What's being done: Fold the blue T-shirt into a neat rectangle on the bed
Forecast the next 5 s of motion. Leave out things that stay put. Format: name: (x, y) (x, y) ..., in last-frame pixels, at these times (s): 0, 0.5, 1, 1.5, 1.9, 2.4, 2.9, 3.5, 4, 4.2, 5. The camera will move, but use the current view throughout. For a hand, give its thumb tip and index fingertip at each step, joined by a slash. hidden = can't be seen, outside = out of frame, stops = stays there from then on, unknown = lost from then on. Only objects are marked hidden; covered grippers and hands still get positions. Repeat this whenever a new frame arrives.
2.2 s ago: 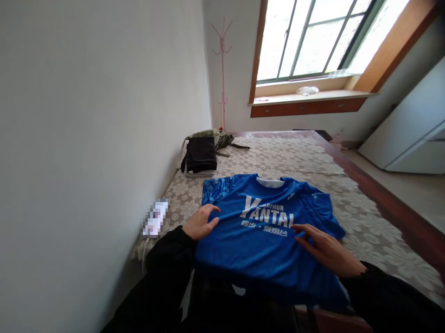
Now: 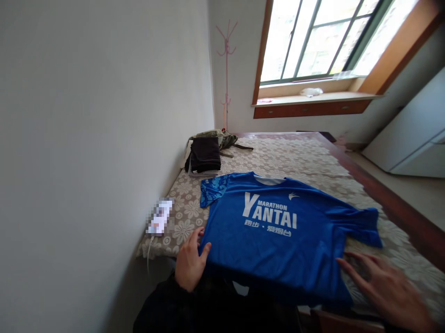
blue marathon T-shirt: (268, 235) (271, 237) (280, 251) (273, 239) (271, 236) (274, 239) (273, 240) (275, 240) (275, 241) (274, 240) (267, 235)
left hand: (206, 242)/(204, 229) (210, 243)/(208, 238) (216, 234)/(218, 233) (228, 186)/(227, 186) (227, 184)/(223, 183) (208, 196)/(202, 196) (203, 197)/(201, 196) (207, 192)/(204, 192) (221, 200)/(221, 199) (212, 210)/(212, 212) (220, 187)/(216, 188)

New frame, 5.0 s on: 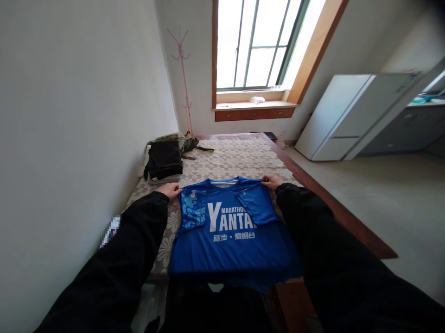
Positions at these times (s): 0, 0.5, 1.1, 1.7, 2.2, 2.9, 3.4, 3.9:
blue marathon T-shirt: (232, 229) (230, 228) (232, 228) (232, 248) (235, 204) (232, 208) (233, 210) (236, 230)
left hand: (183, 192)/(179, 194) (182, 187)/(180, 183) (175, 295)/(172, 289) (167, 315)/(170, 301) (171, 173)/(174, 171) (180, 226)/(175, 229) (179, 240)/(175, 248) (171, 245)/(168, 253)
right hand: (261, 183)/(262, 184) (262, 179)/(261, 174) (299, 293)/(295, 278) (326, 332)/(310, 316) (298, 160)/(289, 163) (292, 228)/(293, 230) (297, 225)/(297, 228) (299, 218)/(300, 221)

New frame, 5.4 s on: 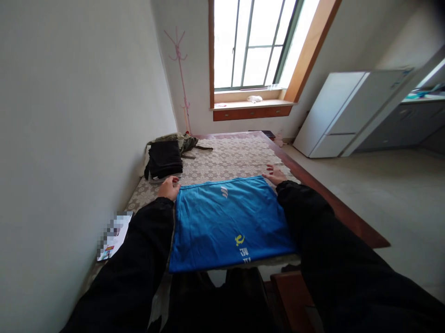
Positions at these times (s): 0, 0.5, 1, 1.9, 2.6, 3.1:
blue marathon T-shirt: (229, 222) (230, 222) (231, 224) (231, 226) (230, 210) (228, 211)
left hand: (181, 186)/(180, 183) (174, 269)/(169, 269) (174, 272)/(170, 276) (150, 247)/(151, 244) (181, 212)/(177, 206) (179, 223)/(173, 219)
right hand: (261, 175)/(264, 169) (309, 243)/(307, 237) (313, 243)/(317, 251) (337, 246)/(335, 242) (279, 206)/(281, 198) (286, 219)/(292, 225)

